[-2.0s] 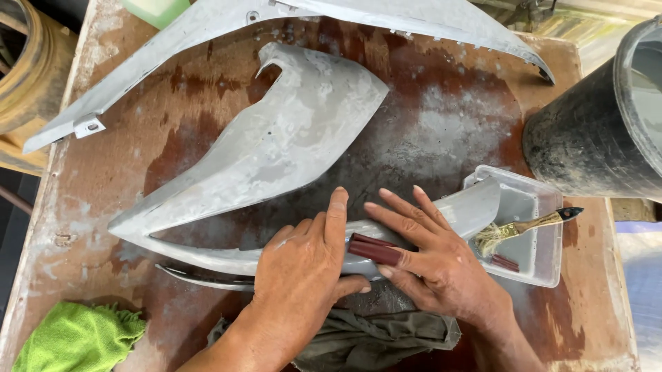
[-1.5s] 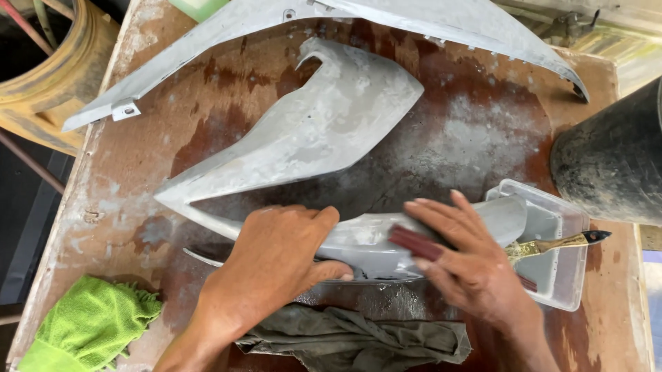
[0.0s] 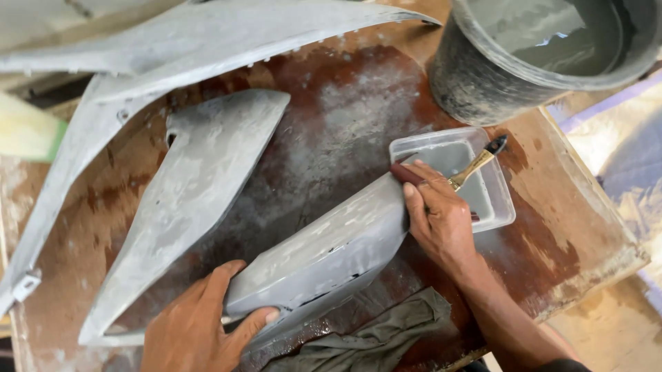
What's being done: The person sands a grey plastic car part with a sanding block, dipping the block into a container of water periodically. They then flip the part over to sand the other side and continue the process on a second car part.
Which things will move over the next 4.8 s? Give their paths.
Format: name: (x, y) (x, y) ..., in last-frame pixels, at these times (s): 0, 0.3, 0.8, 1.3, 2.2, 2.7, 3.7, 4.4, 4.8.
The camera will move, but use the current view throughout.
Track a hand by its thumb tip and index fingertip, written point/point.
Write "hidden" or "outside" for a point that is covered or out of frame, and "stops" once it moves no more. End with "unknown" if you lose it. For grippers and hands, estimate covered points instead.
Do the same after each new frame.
grey V-shaped plastic body panel: (305, 258) (312, 249) (318, 248) (320, 248) (315, 251) (320, 249) (299, 259) (269, 276) (251, 280)
maroon sanding block: (407, 174) (403, 183) (437, 184) (443, 179) (440, 172) (434, 170) (346, 239) (346, 284) (305, 288)
left hand: (274, 312)/(235, 267) (288, 301)/(247, 252) (290, 304)/(250, 251) (290, 305)/(250, 251) (287, 310)/(246, 253) (290, 304)/(251, 252) (293, 305)/(248, 252) (248, 315)/(228, 263) (217, 328)/(212, 299)
right hand: (407, 189)/(398, 174) (398, 200)/(391, 205) (430, 202)/(428, 199) (436, 194)/(433, 196) (436, 188)/(437, 211) (432, 185)/(426, 202) (352, 257)/(337, 243) (346, 291)/(333, 283) (316, 296)/(295, 290)

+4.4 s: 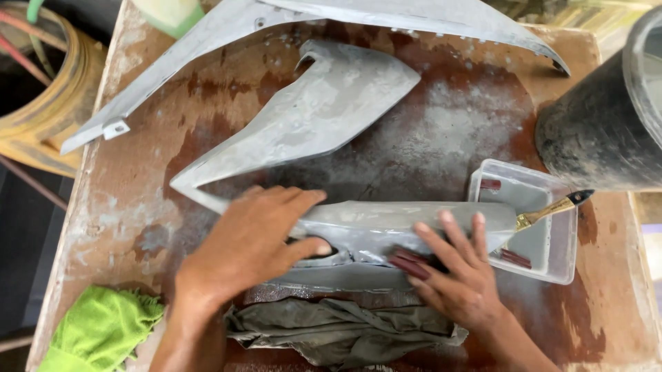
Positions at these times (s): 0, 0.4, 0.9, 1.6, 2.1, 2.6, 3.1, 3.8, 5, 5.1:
grey V-shaped plastic body panel: (357, 222) (345, 217) (333, 217) (322, 219) (320, 217) (324, 217) (328, 214) (338, 220) (361, 217) (363, 214)
maroon sanding block: (411, 265) (371, 251) (362, 245) (370, 241) (353, 235) (344, 235) (339, 234) (406, 236) (431, 261) (397, 257)
left hand: (329, 245)/(320, 194) (299, 242)/(299, 217) (299, 240)/(303, 218) (293, 244)/(305, 205) (293, 248)/(303, 210) (296, 250)/(306, 214) (298, 247)/(309, 206) (296, 246)/(315, 204) (305, 243)/(320, 200) (306, 239)/(321, 197)
right hand: (406, 272)/(400, 258) (376, 263)/(363, 248) (370, 258)/(360, 246) (378, 251)/(359, 241) (357, 242)/(351, 242) (353, 245)/(338, 235) (350, 247)/(339, 238) (409, 249)/(412, 250) (429, 268)/(428, 265) (400, 268)/(402, 272)

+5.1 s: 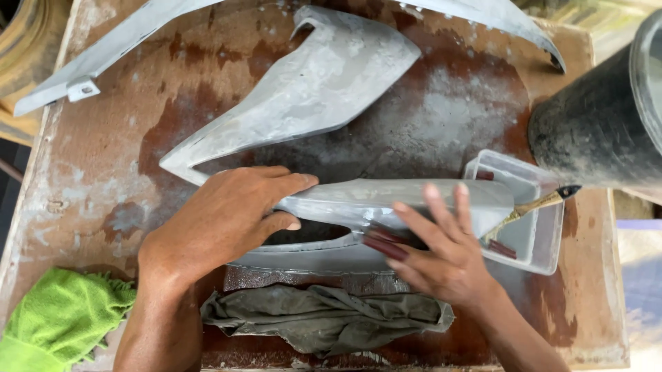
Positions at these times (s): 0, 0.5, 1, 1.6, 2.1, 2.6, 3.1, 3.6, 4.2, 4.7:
grey V-shaped plastic body panel: (355, 200) (372, 198) (389, 204) (383, 199) (385, 202) (383, 203) (383, 203) (391, 205) (412, 201) (414, 202)
maroon sanding block: (386, 245) (399, 242) (431, 237) (425, 221) (436, 218) (453, 213) (448, 209) (484, 210) (473, 207) (450, 207)
left hand: (293, 225)/(309, 180) (335, 229)/(323, 173) (365, 267)/(351, 174) (359, 261)/(359, 168) (359, 263)/(363, 169) (358, 266)/(361, 171) (356, 265)/(361, 170) (362, 262)/(378, 177) (406, 262)/(434, 198) (407, 265)/(417, 184)
right hand: (388, 256)/(390, 259) (396, 249)/(392, 240) (423, 243)/(423, 231) (421, 226)/(423, 204) (435, 225)/(427, 213) (450, 221)/(439, 220) (443, 218)/(434, 215) (475, 224)/(468, 219) (461, 222)/(454, 224) (441, 222)/(427, 246)

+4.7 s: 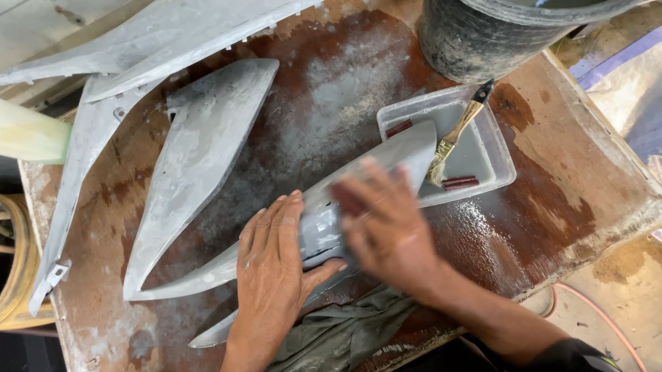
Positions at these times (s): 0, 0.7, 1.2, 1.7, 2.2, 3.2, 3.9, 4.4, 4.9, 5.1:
grey V-shaped plastic body panel: (313, 214) (321, 217) (323, 218) (327, 217) (327, 215) (323, 219) (320, 219) (290, 233) (260, 241) (257, 245)
maroon sanding block: (348, 197) (357, 236) (403, 219) (421, 210) (431, 189) (376, 243) (393, 229) (387, 226) (321, 251) (313, 254)
left hand: (347, 266)/(299, 202) (343, 268)/(306, 200) (350, 264)/(309, 204) (352, 261)/(310, 204) (353, 260)/(312, 204) (353, 260)/(310, 202) (352, 259)/(305, 202) (309, 275)/(258, 202) (228, 237)/(225, 266) (231, 234)/(229, 263)
right hand: (342, 218)/(352, 240) (356, 249)/(344, 226) (402, 233)/(395, 220) (405, 229)/(412, 235) (418, 206)/(419, 215) (386, 252)/(369, 246) (409, 235)/(385, 225) (393, 234)/(383, 230) (337, 257)/(313, 255) (328, 260)/(308, 260)

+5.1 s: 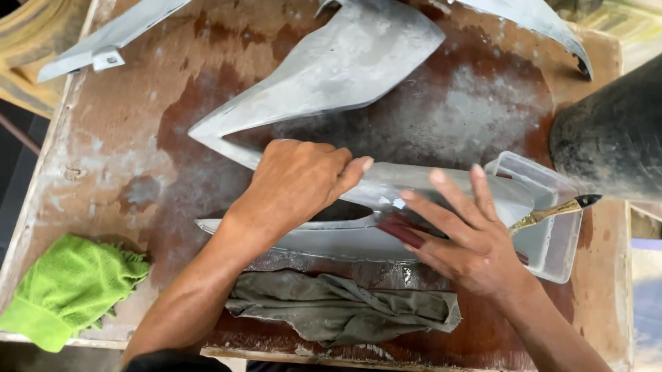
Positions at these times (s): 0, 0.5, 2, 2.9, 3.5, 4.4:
grey V-shaped plastic body panel: (372, 186) (360, 188) (365, 187) (369, 187) (369, 187) (391, 188)
maroon sanding block: (401, 229) (371, 226) (399, 227) (438, 236) (389, 220) (449, 242)
right hand: (408, 244)/(397, 232) (384, 235)/(356, 225) (403, 244)/(402, 243) (436, 246)/(428, 238) (393, 229)/(383, 224) (438, 244)/(432, 248)

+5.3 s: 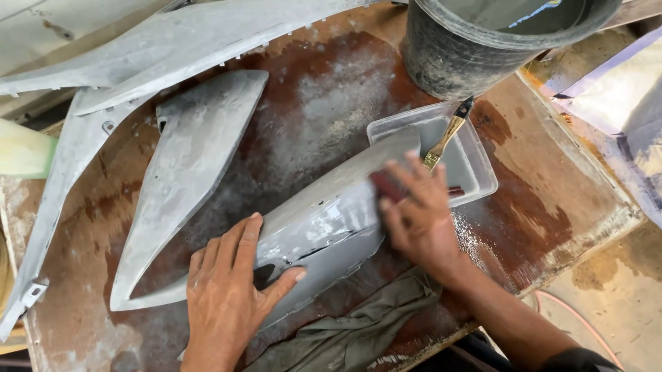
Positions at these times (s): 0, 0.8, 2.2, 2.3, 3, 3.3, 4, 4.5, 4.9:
grey V-shaped plastic body panel: (302, 225) (297, 225) (299, 239) (299, 237) (302, 254) (303, 239) (304, 229) (324, 232) (302, 246)
maroon sanding block: (388, 186) (368, 187) (425, 134) (432, 132) (336, 164) (395, 146) (436, 136) (408, 193) (339, 261)
wooden paintbrush with black tip: (447, 135) (447, 135) (434, 142) (441, 139) (346, 176) (399, 161) (448, 149) (441, 154) (441, 154)
left hand: (302, 270)/(255, 220) (303, 272)/(274, 224) (405, 229)/(391, 173) (422, 220)/(409, 164) (319, 253)/(285, 214) (355, 243)/(317, 195) (407, 199)/(395, 156) (336, 245)/(316, 197) (292, 247)/(271, 222)
right hand: (385, 199)/(382, 211) (366, 204)/(365, 207) (421, 154)/(429, 142) (427, 150)/(436, 136) (336, 183)/(334, 168) (382, 169)/(393, 158) (441, 160)/(442, 156) (409, 208)/(411, 208) (344, 278)/(332, 267)

